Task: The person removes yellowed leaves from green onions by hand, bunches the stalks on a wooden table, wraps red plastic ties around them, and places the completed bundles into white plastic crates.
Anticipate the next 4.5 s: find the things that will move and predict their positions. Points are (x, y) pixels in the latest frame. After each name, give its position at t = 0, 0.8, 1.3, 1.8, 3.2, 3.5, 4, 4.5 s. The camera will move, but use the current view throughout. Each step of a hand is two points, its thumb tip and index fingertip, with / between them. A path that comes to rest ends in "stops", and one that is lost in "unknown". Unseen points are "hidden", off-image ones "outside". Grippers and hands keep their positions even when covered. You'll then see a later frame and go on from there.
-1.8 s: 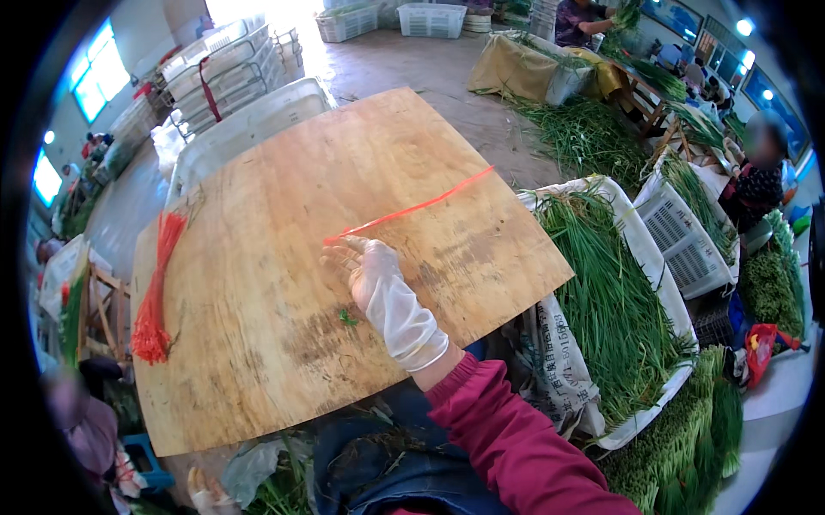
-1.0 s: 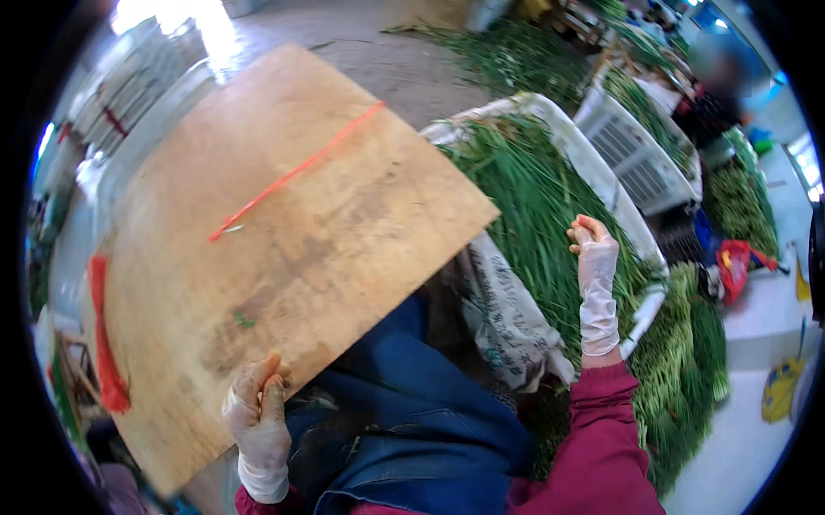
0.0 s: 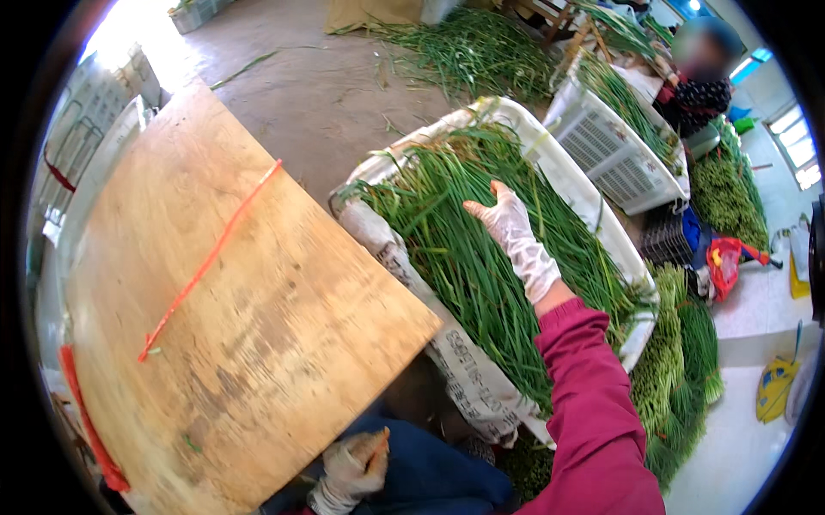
bunch of green onions: hidden (462, 223) (455, 231) (463, 221) (473, 235) (532, 232) (586, 402) hidden
left hand: (379, 449)/(385, 434) (387, 454)/(387, 436) (387, 451)/(388, 433) (390, 456)/(392, 437) (394, 456)/(389, 435) (376, 449)/(385, 437) (486, 476)/(526, 456) outside
right hand: (464, 208)/(494, 185) (419, 181)/(456, 149) (411, 186)/(436, 172) (448, 167)/(463, 161) (446, 191)/(455, 179) (533, 170)/(534, 154) (609, 440)/(671, 413) unknown

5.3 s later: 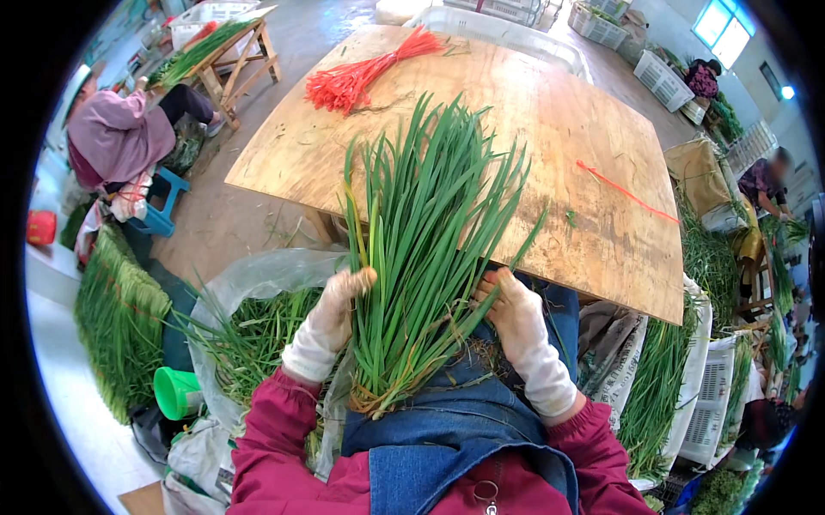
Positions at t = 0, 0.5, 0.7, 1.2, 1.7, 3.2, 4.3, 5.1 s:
bunch of green onions: (419, 245) (465, 101) (525, 9) (548, 24) (579, 47) (553, 58) (559, 84) (570, 95)
yellowed onion leaf: (373, 245) (427, 81) outside outside (563, 21) (495, 88) (470, 50) (476, 52)
left hand: (365, 275)/(380, 270) (489, 147)/(478, 114) (547, 34)/(541, 14) (557, 39)/(553, 14) (469, 18)/(484, 25) (408, 234)/(417, 228) (277, 347)/(274, 330) (522, 224)/(530, 192)
right hand: (503, 274)/(486, 273) (479, 73)/(475, 71) outside outside outside outside outside outside/(621, 4)

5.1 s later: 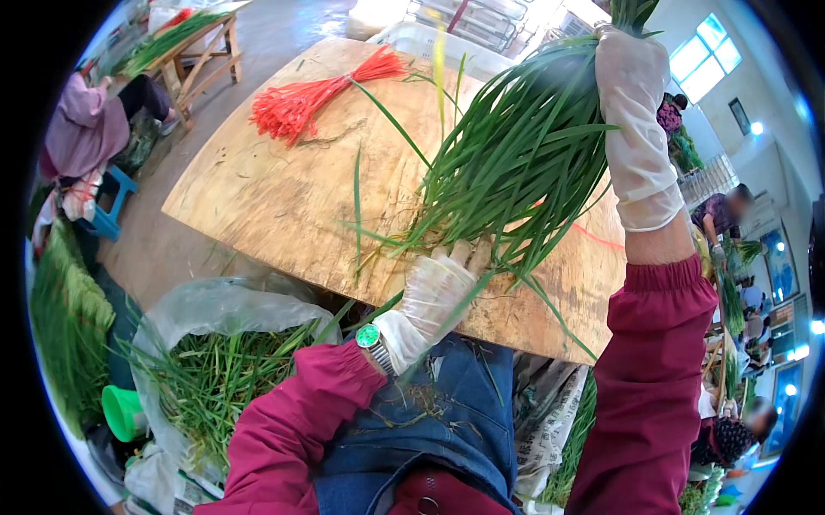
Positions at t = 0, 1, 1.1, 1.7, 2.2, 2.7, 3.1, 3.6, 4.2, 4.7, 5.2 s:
bunch of green onions: (535, 142) (545, 145) (548, 143) (562, 147) (597, 99) (582, 72) (554, 82) (542, 96) (540, 116) (548, 117) (528, 134)
yellowed onion leaf: (440, 84) (483, 102) (484, 100) (495, 103) (637, 24) outside outside outside (622, 23) (582, 10) (585, 33)
left hand: (467, 275)/(478, 243) (477, 275)/(489, 233) (480, 276)/(499, 232) (473, 280)/(470, 272) (205, 399)/(209, 390) (444, 356)/(433, 268) (395, 373)/(410, 365) (419, 336)/(403, 296) (239, 382)/(242, 376) (388, 339)/(409, 321) (394, 326)/(406, 304)
right hand: (599, 32)/(612, 49) (624, 52)/(626, 71) (625, 49)/(629, 71) (641, 50)/(639, 67) (719, 11)/(715, 28) unknown

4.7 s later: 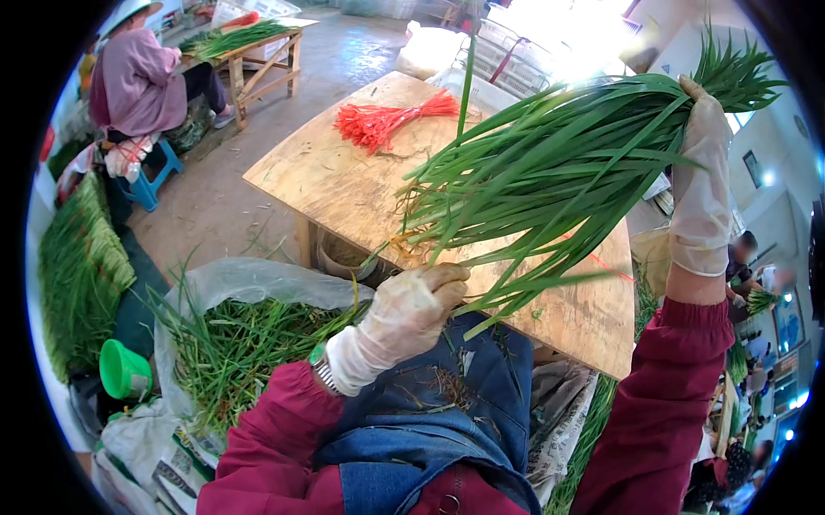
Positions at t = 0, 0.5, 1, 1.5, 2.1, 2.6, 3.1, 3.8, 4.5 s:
bunch of green onions: (574, 154) (561, 164) (562, 170) (561, 174) (573, 186) (576, 181) (572, 192) (588, 204) (599, 217)
yellowed onion leaf: (599, 84) (599, 99) (601, 113) (604, 108) (610, 158) (612, 154) (615, 171) (593, 179) (625, 205)
left hand: (450, 302)/(471, 284) (454, 294)/(470, 272) (306, 355)/(303, 326) (462, 302)/(459, 295) (412, 308)/(393, 281) (432, 244)/(422, 215) (428, 274)/(443, 256) (468, 286)/(473, 290) (255, 299)/(254, 287)
right hand: (686, 76)/(676, 83) (674, 88)/(659, 94) (678, 95)/(664, 102) (673, 92)/(669, 104) (682, 100)/(673, 99) (695, 111)/(675, 114) (703, 111)/(686, 118) (686, 124)/(679, 130) (703, 151)/(689, 153)

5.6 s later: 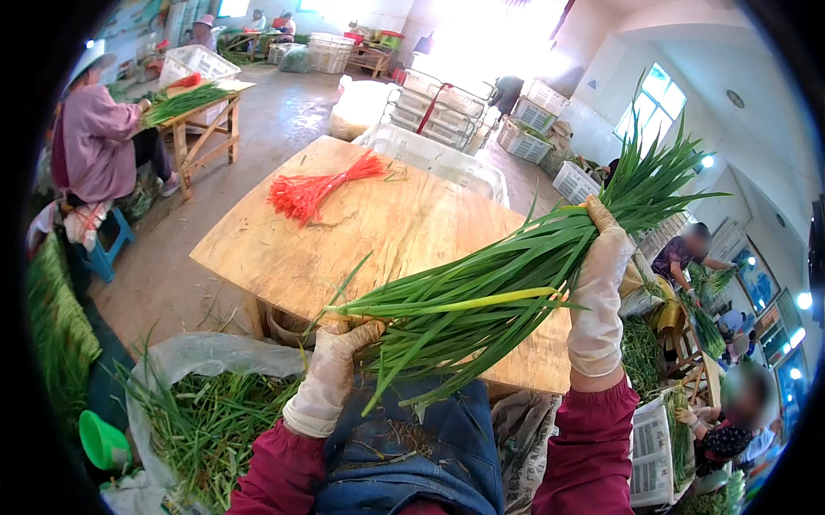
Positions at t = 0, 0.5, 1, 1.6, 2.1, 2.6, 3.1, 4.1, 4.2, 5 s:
bunch of green onions: (522, 277) (492, 306) (501, 277) (503, 277) (471, 305) (481, 301) (489, 293) (486, 302) stops
yellowed onion leaf: (477, 301) (467, 334) (281, 486) hidden hidden hidden hidden hidden hidden hidden
left hand: (380, 328)/(384, 320) (336, 369)/(350, 370) (209, 445)/(213, 439) (400, 338)/(383, 301) (231, 403)/(237, 413) (316, 405)/(311, 388) (404, 355)/(388, 345) (355, 355)/(358, 360) (337, 367)/(340, 372) (391, 370)/(387, 365)
right hand: (590, 200)/(582, 207) (580, 209)/(573, 218) (579, 212)/(573, 218) (599, 203)/(587, 210) (553, 217)/(541, 224) (558, 214)/(547, 225) (561, 211)/(550, 221) (560, 213)/(553, 221) (559, 214)/(552, 222) (555, 223)/(552, 230)

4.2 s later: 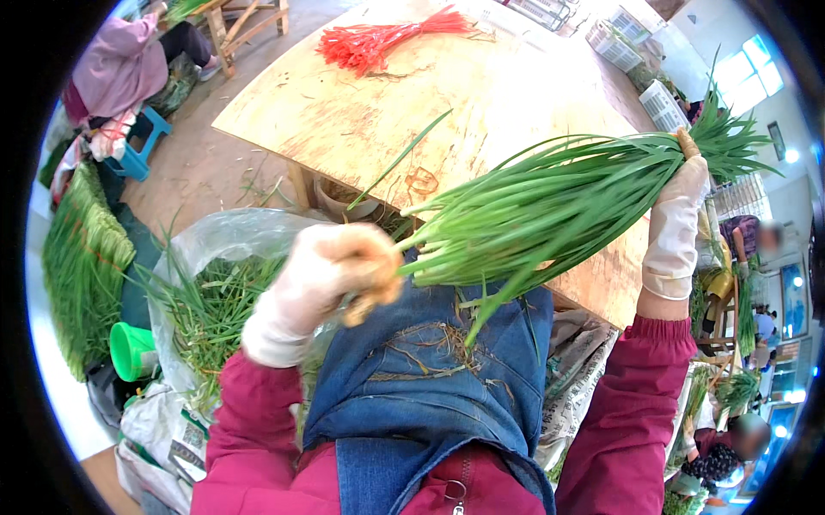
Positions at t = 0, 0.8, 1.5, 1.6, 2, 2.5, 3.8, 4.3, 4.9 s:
bunch of green onions: (574, 203) (565, 203) (568, 209) (566, 208) (572, 210) (574, 209) (572, 210) (595, 201) (613, 187)
left hand: (380, 266)/(383, 273) (449, 269)/(445, 261) (414, 245)/(428, 241) (419, 224)/(437, 223) (360, 261)/(366, 280) (410, 288)/(403, 258) (451, 280)/(444, 256) (518, 258)/(513, 264) (472, 236)/(501, 215)
right hand: (674, 127)/(665, 133) (668, 136)/(662, 143) (671, 143)/(665, 148) (669, 142)/(664, 149) (670, 150)/(666, 155) (673, 146)/(667, 149) (675, 134)/(670, 142) stops

